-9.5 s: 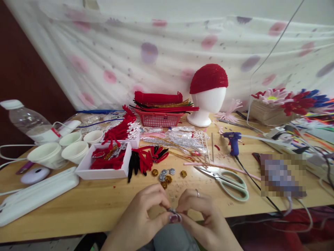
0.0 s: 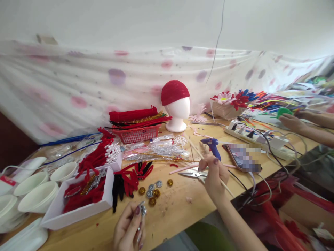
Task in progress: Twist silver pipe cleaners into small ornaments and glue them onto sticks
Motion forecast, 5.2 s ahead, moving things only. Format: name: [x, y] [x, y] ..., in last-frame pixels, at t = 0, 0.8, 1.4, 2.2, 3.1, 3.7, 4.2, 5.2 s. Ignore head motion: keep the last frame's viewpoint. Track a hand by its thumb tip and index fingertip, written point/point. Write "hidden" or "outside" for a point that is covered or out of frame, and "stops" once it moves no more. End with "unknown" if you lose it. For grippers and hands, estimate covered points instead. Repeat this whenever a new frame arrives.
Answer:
silver pipe cleaner ornament: [142, 209] [161, 213] [159, 209] [157, 207] [154, 202] stops
wooden stick: [215, 174] [179, 205] [179, 206] [176, 203] [175, 206] [174, 206] [174, 202] [193, 189]
left hand: [141, 208]/[141, 215] [159, 210]/[158, 215] [158, 203]/[152, 211] [155, 198]/[154, 206] [153, 199]/[152, 209] [154, 196]/[152, 208] [149, 190]/[152, 207] [150, 193]/[150, 214]
right hand: [211, 157]/[200, 167] [187, 188]/[179, 205] [181, 191]/[173, 206] [171, 200]/[174, 203] [170, 208]/[171, 207] [168, 213]/[167, 210] [176, 205]/[172, 203] [177, 176]/[176, 193]

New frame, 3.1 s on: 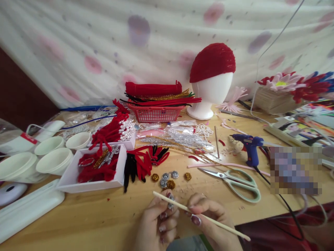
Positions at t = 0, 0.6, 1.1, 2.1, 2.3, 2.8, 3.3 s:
wooden stick: [200, 215] [198, 214] [199, 209] [228, 202] [222, 200] [222, 201] [224, 201]
left hand: [172, 199]/[165, 203] [173, 194]/[166, 201] [167, 186]/[167, 201] [169, 190]/[165, 209] [173, 191]/[165, 212] [173, 192]/[167, 212] [174, 192]/[168, 215]
right hand: [194, 218]/[193, 213] [188, 219]/[189, 216] [201, 214]/[195, 210] [205, 177]/[199, 196] [203, 180]/[197, 202] stops

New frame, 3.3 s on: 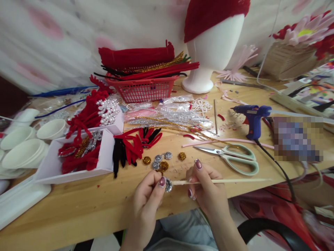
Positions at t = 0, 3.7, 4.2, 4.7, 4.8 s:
silver pipe cleaner ornament: [168, 185] hidden hidden [169, 178] [168, 177]
wooden stick: [220, 181] hidden hidden [210, 181] [214, 183]

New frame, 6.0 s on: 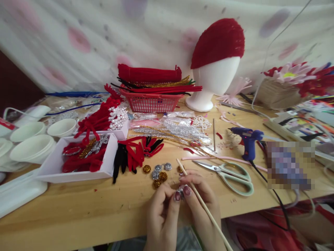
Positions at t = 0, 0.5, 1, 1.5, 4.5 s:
silver pipe cleaner ornament: [182, 192] [180, 190] [177, 193] [176, 193] [177, 200]
wooden stick: [205, 206] [205, 211] [220, 229] [224, 228] [212, 138]
left hand: [178, 192]/[179, 208] [181, 194]/[181, 204] [175, 194]/[176, 199] [175, 194]/[174, 202] unknown
right hand: [184, 186]/[182, 184] [182, 188]/[179, 196] [187, 185]/[176, 195] [192, 180]/[179, 183] [182, 200]/[182, 198]

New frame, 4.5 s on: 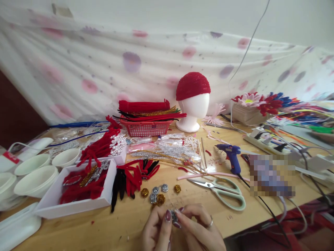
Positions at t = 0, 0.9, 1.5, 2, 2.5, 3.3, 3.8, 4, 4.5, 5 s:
silver pipe cleaner ornament: [174, 217] hidden hidden hidden [176, 228] [176, 224] [176, 217] [173, 213] [174, 211] [188, 219]

